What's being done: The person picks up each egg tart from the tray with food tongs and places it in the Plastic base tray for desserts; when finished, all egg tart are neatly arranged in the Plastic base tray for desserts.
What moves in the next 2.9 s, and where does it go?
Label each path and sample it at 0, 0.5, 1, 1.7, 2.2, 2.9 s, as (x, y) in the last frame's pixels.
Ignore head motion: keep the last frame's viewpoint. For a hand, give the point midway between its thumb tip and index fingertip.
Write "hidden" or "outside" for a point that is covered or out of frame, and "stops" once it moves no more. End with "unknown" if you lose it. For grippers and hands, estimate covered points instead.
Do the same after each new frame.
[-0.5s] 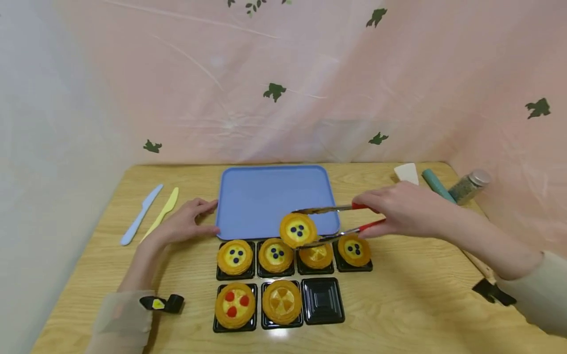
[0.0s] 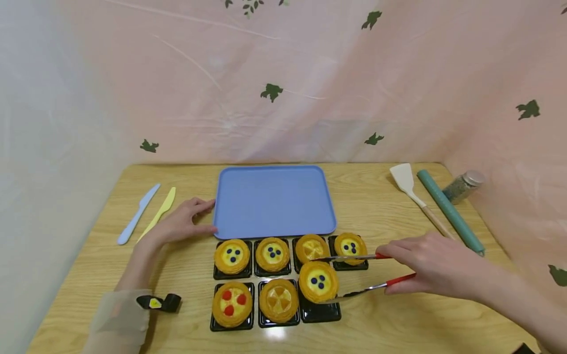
metal tongs with red handles: (377, 272) (376, 284) (375, 283) (374, 281) (373, 266) (372, 194)
egg tart with three blueberries: (318, 281) (321, 295) stops
right hand: (381, 274) (379, 286) (376, 285) (376, 285) (375, 268) (372, 201)

